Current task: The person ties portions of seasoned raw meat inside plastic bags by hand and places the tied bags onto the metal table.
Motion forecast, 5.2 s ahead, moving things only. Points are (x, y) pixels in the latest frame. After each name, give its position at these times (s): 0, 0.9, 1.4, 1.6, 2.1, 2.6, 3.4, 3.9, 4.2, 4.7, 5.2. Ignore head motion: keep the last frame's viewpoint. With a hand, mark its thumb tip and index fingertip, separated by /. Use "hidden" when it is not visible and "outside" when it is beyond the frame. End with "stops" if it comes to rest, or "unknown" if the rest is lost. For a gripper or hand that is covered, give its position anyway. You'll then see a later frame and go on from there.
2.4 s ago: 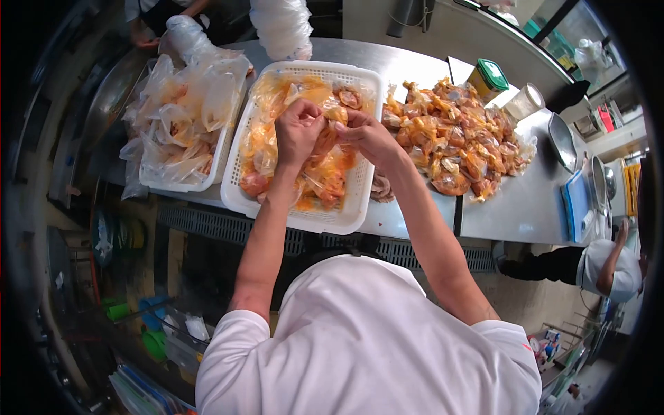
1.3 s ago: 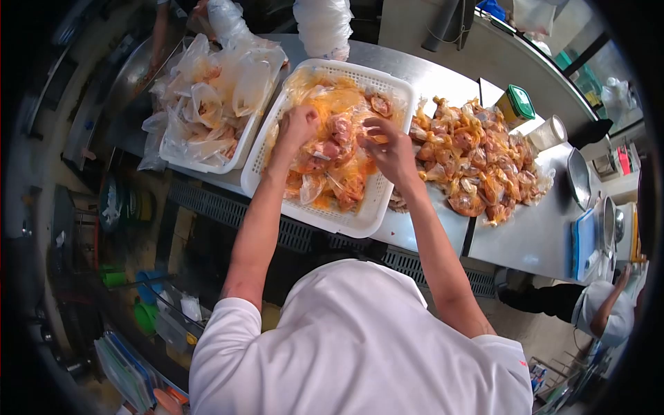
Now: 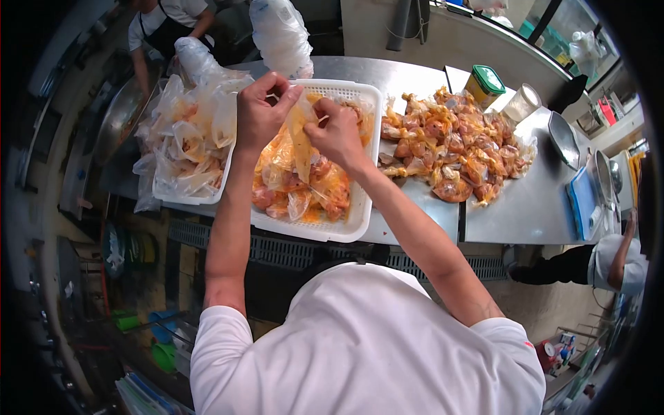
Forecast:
clear bag of seasoned meat: (301, 140) (316, 122) (334, 122) (328, 108) (325, 137) (315, 121) (329, 128) (375, 157) (435, 119) hidden hidden
left hand: (303, 90)/(291, 94) (270, 96)/(273, 87) (330, 113)/(329, 95) (331, 82)/(326, 72) (315, 130)/(328, 102) (336, 154)/(342, 149) (322, 121)/(318, 116) (376, 157)/(374, 155) (315, 137)/(309, 130) (308, 143)/(300, 141) (298, 141)/(290, 124)
right hand: (305, 121)/(314, 114) (370, 90)/(370, 87) (332, 86)/(337, 74) (310, 133)/(363, 77) (329, 137)/(322, 140) (318, 113)/(319, 108) (334, 127)/(333, 125) (368, 159)/(374, 148) (439, 121)/(448, 112) (336, 134)/(335, 110) (336, 114)/(331, 109)

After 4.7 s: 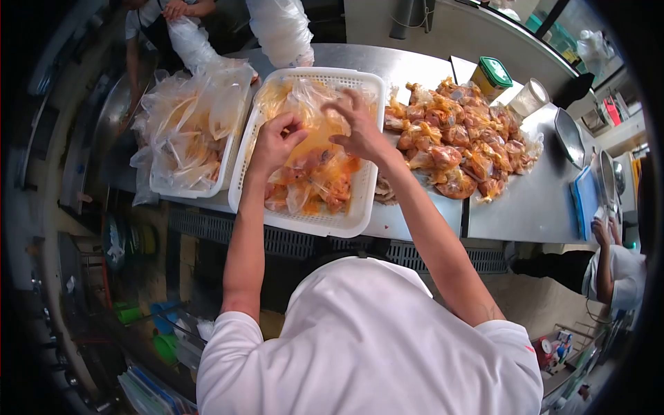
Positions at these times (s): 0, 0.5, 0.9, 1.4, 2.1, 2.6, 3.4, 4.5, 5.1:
clear bag of seasoned meat: (313, 140) (313, 142) (333, 125) (330, 125) (318, 141) (332, 141) (440, 125) hidden hidden
clear bag of seasoned meat: hidden hidden hidden hidden hidden hidden (310, 143) (312, 145) (348, 116)
left hand: (307, 135)/(299, 134) (297, 133)/(288, 115) (344, 100)/(339, 95) (322, 139)/(337, 110) (316, 141)/(322, 137) (326, 136)/(319, 119) (309, 126)/(305, 114) (309, 140)/(299, 140) (333, 146)/(314, 116)
right hand: (337, 125)/(336, 101) (336, 105)/(331, 100) (304, 156)/(340, 100) (331, 147)/(328, 142) (316, 130)/(310, 129) (334, 139)/(331, 134) (445, 129)/(450, 118) (312, 145)/(314, 123) (342, 122)/(331, 124)

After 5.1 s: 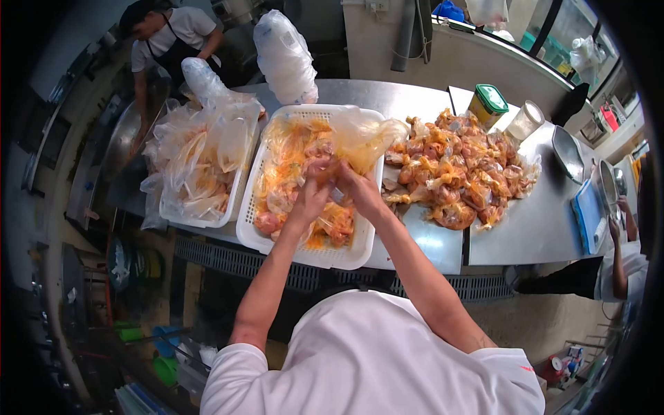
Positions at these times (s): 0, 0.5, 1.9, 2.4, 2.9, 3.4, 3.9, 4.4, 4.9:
clear bag of seasoned meat: (350, 154) (319, 200) (327, 178) (359, 194) (407, 166) hidden hidden hidden hidden
left hand: (336, 182)/(317, 154) (257, 142)/(263, 151) (319, 172)/(315, 170) (359, 194)/(352, 191) (301, 221)/(295, 206) (309, 209)/(298, 206) (331, 198)/(322, 190) (347, 172)/(343, 166) (272, 173)/(274, 171)
right hand: (344, 161)/(334, 162) (328, 201)/(335, 201) (331, 182)/(329, 176) (353, 191)/(359, 184) (402, 164)/(407, 145) (333, 213)/(325, 200) (319, 180)/(329, 175) (321, 207)/(321, 197) (315, 215)/(316, 214)

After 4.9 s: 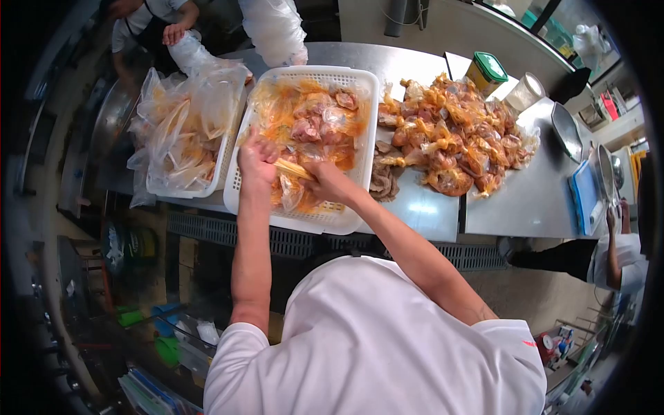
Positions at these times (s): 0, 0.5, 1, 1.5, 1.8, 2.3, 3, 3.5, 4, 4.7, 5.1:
clear bag of seasoned meat: (308, 174) (312, 165) (299, 155) (310, 154) (325, 152) (431, 112) hidden hidden hidden hidden hidden
clear bag of seasoned meat: hidden hidden hidden hidden hidden (293, 185) (277, 174) (296, 176) (296, 165) (304, 173) (297, 145)
left hand: (257, 135)/(260, 132) (296, 180)/(296, 159) (293, 143)/(289, 124) (298, 139)/(292, 134) (327, 160)/(325, 147) (276, 146)/(273, 135) (260, 149)/(257, 145) (250, 173)/(253, 163) (298, 142)/(296, 131) (287, 176)/(294, 163) (335, 189)/(345, 184)
right hand: (305, 178)/(306, 177) (313, 165)/(316, 152) (304, 139)/(304, 136) (311, 145)/(306, 145) (333, 154)/(340, 152) (430, 106)/(436, 97) (286, 172)/(289, 161) (322, 135)/(322, 135) (298, 171)/(307, 125) (316, 178)/(313, 169) (306, 143)/(308, 135)

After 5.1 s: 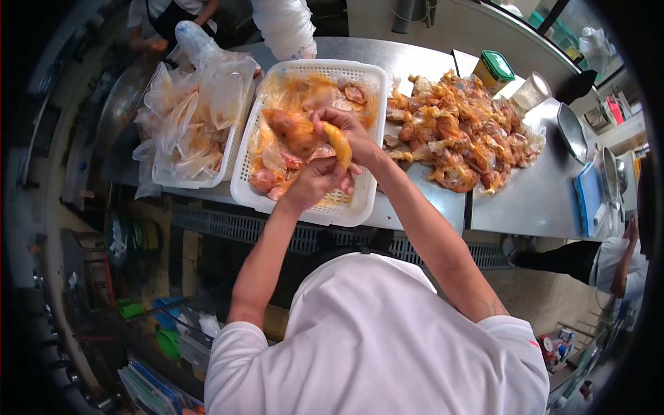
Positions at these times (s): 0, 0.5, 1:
clear bag of seasoned meat: (308, 134) (322, 138) (331, 144)
left hand: (345, 179)/(354, 175) (323, 144)/(322, 122) (320, 132)/(317, 126)
right hand: (316, 133)/(319, 125) (330, 133)/(325, 124) (324, 140)/(320, 137)

